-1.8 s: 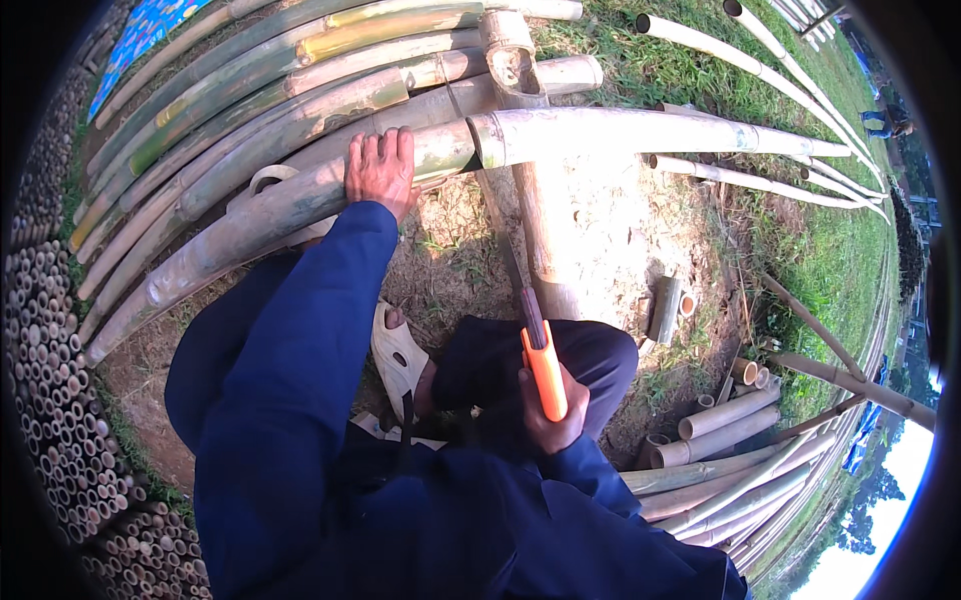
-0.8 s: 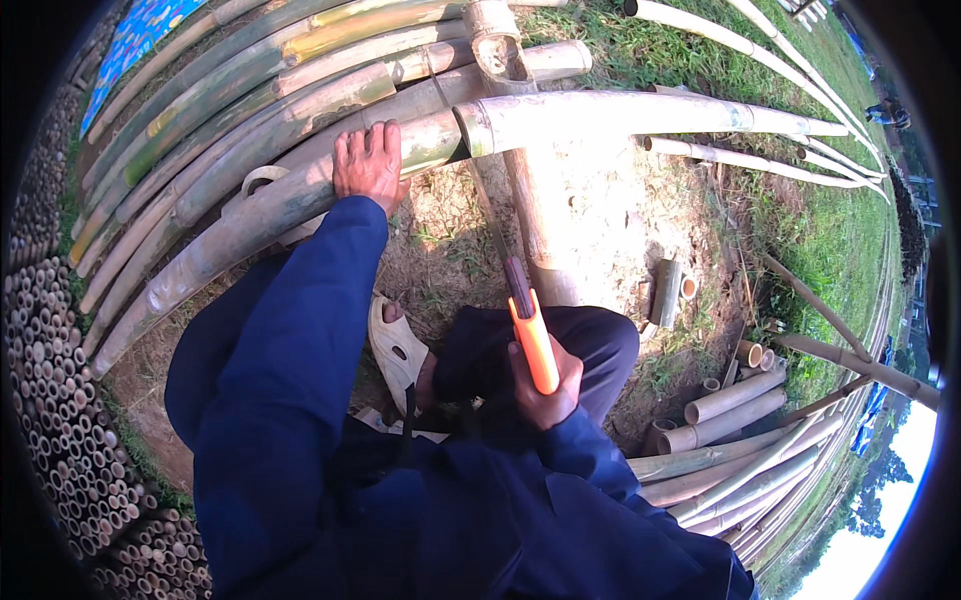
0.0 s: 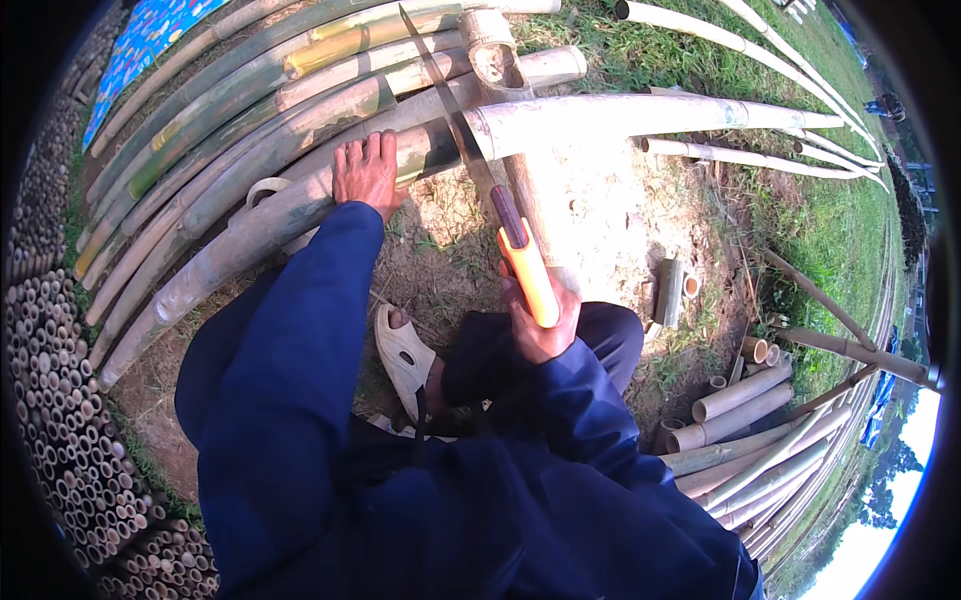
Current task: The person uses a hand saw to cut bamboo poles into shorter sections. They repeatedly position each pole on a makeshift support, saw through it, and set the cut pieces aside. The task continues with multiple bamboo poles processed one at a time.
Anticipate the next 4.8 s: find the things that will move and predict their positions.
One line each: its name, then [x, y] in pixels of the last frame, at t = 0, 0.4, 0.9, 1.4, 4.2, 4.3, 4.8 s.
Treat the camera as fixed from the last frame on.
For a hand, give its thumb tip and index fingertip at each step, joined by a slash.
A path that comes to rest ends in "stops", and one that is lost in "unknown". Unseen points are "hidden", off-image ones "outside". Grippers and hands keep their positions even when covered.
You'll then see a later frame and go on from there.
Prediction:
hand saw with orange handle: [493, 187] [688, 331] [667, 286] hidden [641, 292] stops
long pale bamboo pole: [631, 115] [646, 115] [646, 115] [646, 115] [707, 118] [706, 116] [684, 103]
green-gray bamboo section: [278, 219] [279, 234] [249, 267] [237, 281] outside stops
left hand: [396, 181]/[390, 130] [399, 185]/[395, 146] [374, 199]/[371, 166] [145, 338]/[141, 334] [555, 154]/[542, 92] [552, 157]/[538, 101] [402, 166]/[400, 102]
right hand: [506, 285]/[512, 278] [650, 378]/[659, 375] [641, 347]/[652, 334] [432, 204]/[388, 145] [569, 327]/[586, 307] [568, 326]/[585, 306] [577, 326]/[595, 312]

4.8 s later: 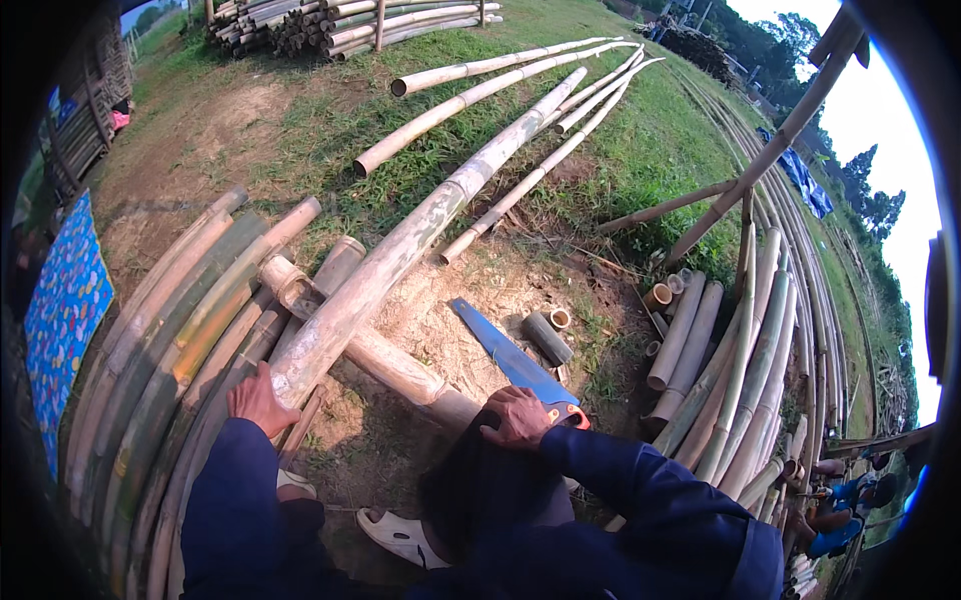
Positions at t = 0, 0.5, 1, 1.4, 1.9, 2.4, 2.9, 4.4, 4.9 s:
long pale bamboo pole: [435, 213] [332, 332] [318, 350] [361, 296] [366, 295] [313, 368] [281, 467] [295, 548] [300, 531]
thin bamboo measuring strip: [305, 420] [305, 420] [305, 420] [305, 420] [305, 420] [305, 420] [305, 420] [248, 545] [231, 552]
left hand: [294, 416]/[263, 374] [199, 587]/[167, 551] [204, 530]/[156, 476] [355, 348]/[313, 308] [354, 345]/[320, 308] [272, 485]/[235, 441] [249, 599]/[211, 577] [269, 574]/[240, 571] [238, 567]/[208, 562]
right hand: [486, 430]/[492, 410] [495, 430]/[493, 406] [486, 430]/[484, 402] [481, 431]/[481, 405] [482, 430]/[484, 403] [489, 431]/[487, 404] [353, 427]/[303, 382] [313, 418]/[310, 418] [326, 388]/[323, 384]

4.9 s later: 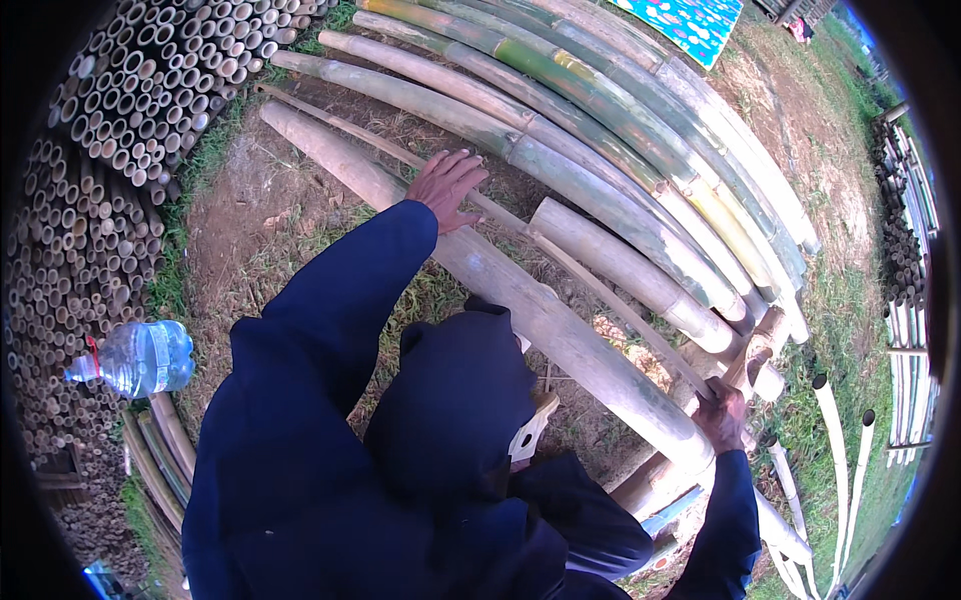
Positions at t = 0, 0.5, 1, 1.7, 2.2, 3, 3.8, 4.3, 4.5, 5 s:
long pale bamboo pole: [533, 315] [559, 339] [564, 346] [573, 376] [622, 414] [621, 408] [587, 358] [590, 356] [593, 347] [601, 359]
thin bamboo measuring strip: [518, 225] [531, 276] [525, 286] [543, 312] [592, 348] [535, 295] [533, 272] [521, 247] [491, 232] [500, 234]
left hand: [478, 214]/[486, 173] [488, 252]/[487, 221] [491, 277]/[487, 229] [476, 280]/[478, 238] [476, 263]/[472, 230] [609, 414]/[654, 365] [526, 323]/[573, 285] [595, 361]/[603, 317] [565, 358]/[590, 315] [616, 357]/[615, 324]
right hand: [700, 394]/[705, 393] [712, 457]/[733, 438] [698, 455]/[719, 436] [681, 456]/[700, 439] [670, 447]/[691, 429] [662, 462]/[695, 429] [595, 388]/[627, 343] [626, 378]/[650, 355] [614, 400]/[646, 351] [642, 396]/[664, 366]

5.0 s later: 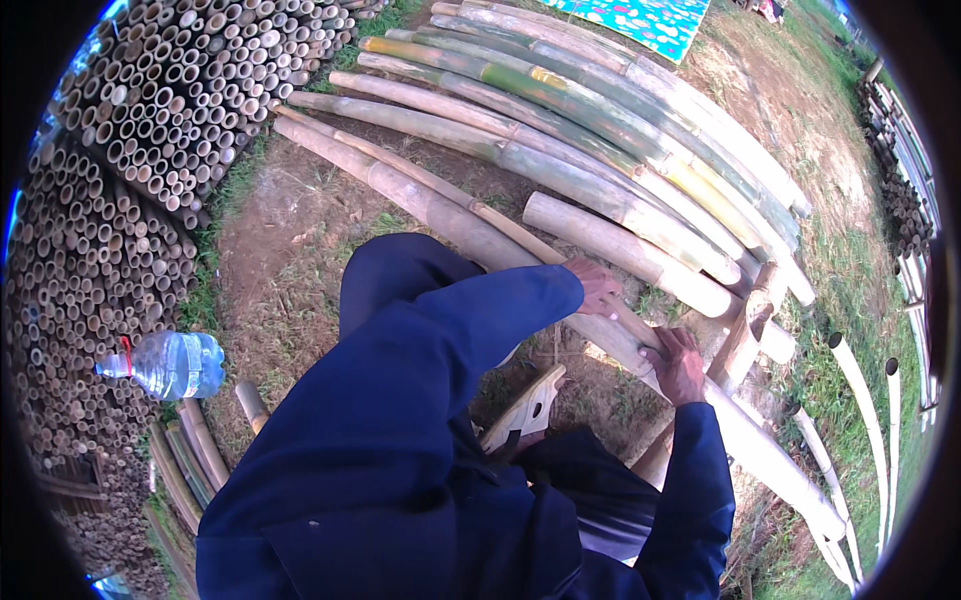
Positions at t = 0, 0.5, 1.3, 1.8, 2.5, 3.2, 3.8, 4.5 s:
hand saw with orange handle: [708, 465] [708, 465] [708, 465] [708, 465] [708, 465] [708, 465] [708, 465] [724, 544]
long pale bamboo pole: [601, 330] [596, 325] [607, 335] [616, 345] [601, 324] [654, 394] stops
thin bamboo measuring strip: [488, 214] [487, 211] [486, 223] [498, 236] [480, 203] [567, 267] [532, 254] [558, 279]
left hand: [612, 321]/[608, 293] [622, 315]/[620, 278] [605, 333]/[611, 297] [634, 340]/[632, 305] [607, 304]/[606, 269] [589, 304]/[594, 269] [590, 321]/[587, 293] [578, 314]/[597, 287]
right hand: [643, 356]/[659, 323] [668, 337]/[678, 310] [654, 360]/[666, 333] [679, 360]/[691, 335] [653, 333]/[665, 307] [638, 568]/[651, 570] [596, 543]/[609, 541] [575, 557]/[600, 552]

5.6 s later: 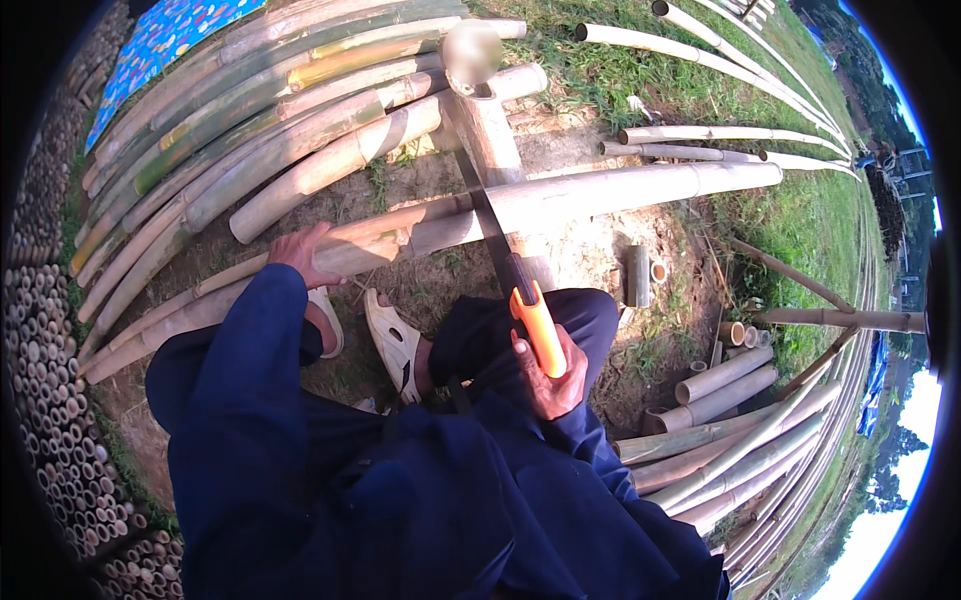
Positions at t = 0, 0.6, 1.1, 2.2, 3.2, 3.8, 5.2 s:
hand saw with orange handle: [503, 252] [473, 229] [480, 201] [453, 167] [465, 170] [479, 184] [503, 189]
long pale bamboo pole: [451, 228] [445, 230] [445, 213] [445, 216] [449, 207] [444, 204] [454, 217]
thin bamboo measuring strip: [293, 250] [289, 253] [295, 221] [302, 228] stops
left hand: [338, 283]/[326, 225] [334, 284]/[326, 232] [344, 238]/[321, 179] [387, 259]/[377, 209] [383, 252]/[374, 205] [378, 249]/[367, 201] [385, 257]/[376, 209]
right hand: [515, 341]/[525, 331] [509, 357]/[517, 341] [497, 297]/[503, 291] [515, 356]/[519, 327] [492, 283]/[498, 278] [479, 296]/[495, 295] [508, 350]/[514, 342]

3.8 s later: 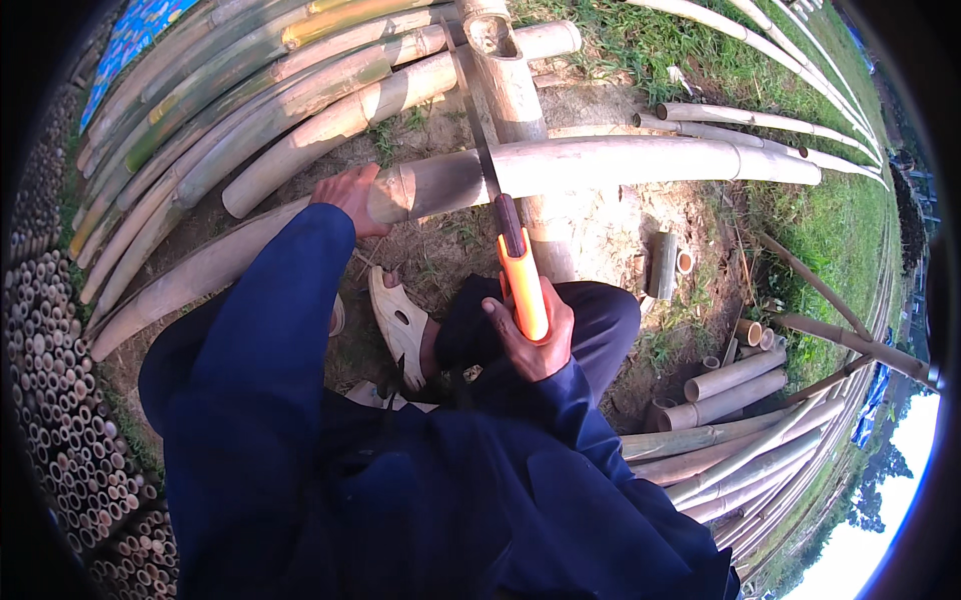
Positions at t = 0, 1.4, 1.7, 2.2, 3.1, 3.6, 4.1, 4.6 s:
hand saw with orange handle: [499, 195] [527, 281] [508, 215] [515, 189] [503, 179] [510, 223] [514, 232] [527, 274]
right hand: [493, 300]/[510, 297] [520, 358]/[528, 349] [523, 318]/[528, 304] [525, 305]/[530, 289] [511, 295]/[518, 281] [517, 325]/[523, 299] [524, 328]/[533, 325] [539, 375]/[548, 364]

